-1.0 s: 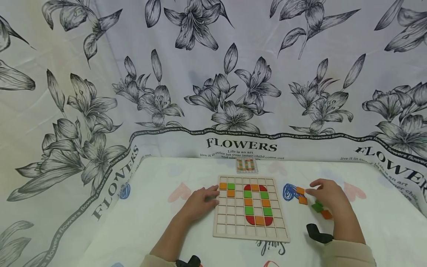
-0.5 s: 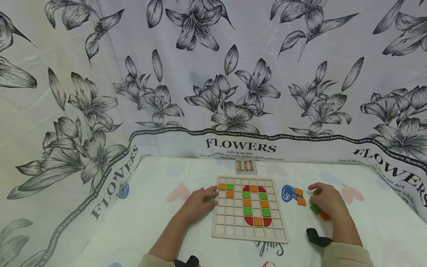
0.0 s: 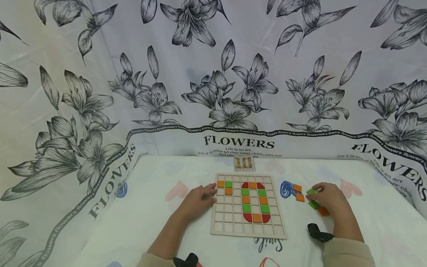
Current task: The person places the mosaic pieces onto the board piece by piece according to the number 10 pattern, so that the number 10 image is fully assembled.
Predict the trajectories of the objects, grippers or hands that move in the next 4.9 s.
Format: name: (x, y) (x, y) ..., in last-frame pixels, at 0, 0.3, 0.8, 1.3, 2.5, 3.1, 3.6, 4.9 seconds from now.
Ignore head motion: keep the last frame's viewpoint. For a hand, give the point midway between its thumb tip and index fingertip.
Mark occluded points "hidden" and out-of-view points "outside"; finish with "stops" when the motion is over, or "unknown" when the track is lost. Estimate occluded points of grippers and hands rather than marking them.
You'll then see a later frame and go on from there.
green square tile: (311, 192) (310, 192) (265, 183) (230, 196) (228, 202) stops
orange square tile: (298, 188) (298, 188) (298, 188) (298, 188) (298, 188) (296, 189) (291, 189) (286, 182)
right hand: (307, 194) (307, 194) (260, 185) (224, 200) (260, 183) (294, 189) (287, 190) (282, 184)

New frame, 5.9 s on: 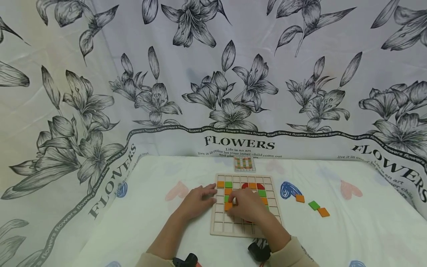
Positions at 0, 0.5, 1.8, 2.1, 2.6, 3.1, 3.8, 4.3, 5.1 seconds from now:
green square tile: (314, 205) (314, 205) (314, 205) (314, 205) (314, 205) (314, 205) (313, 204) (311, 203) (266, 200)
right hand: (223, 210) (223, 212) (292, 187) (294, 188) (300, 192) (304, 194) (311, 208) (308, 205) (260, 204)

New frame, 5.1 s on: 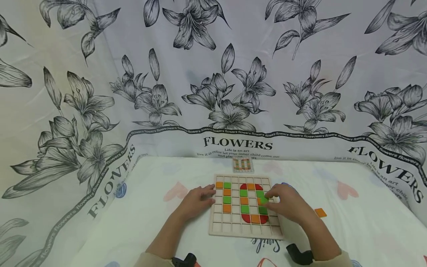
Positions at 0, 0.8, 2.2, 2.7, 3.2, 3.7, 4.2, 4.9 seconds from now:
green square tile: (264, 200) (227, 217) stops
orange square tile: (298, 199) (298, 199) (298, 199) (297, 197) (261, 198) (236, 216) stops
right hand: (259, 204) (222, 222) (292, 191) (294, 199) (255, 200) (230, 220) (231, 220) (287, 199)

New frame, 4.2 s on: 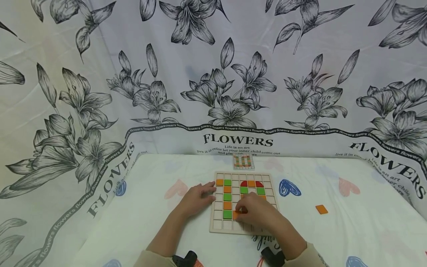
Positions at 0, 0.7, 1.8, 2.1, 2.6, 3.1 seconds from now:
orange square tile: (322, 209) hidden (293, 198) (263, 197) (216, 214) (217, 215)
right hand: (231, 217) (288, 197) (290, 202) (258, 201) (214, 218) (214, 217)

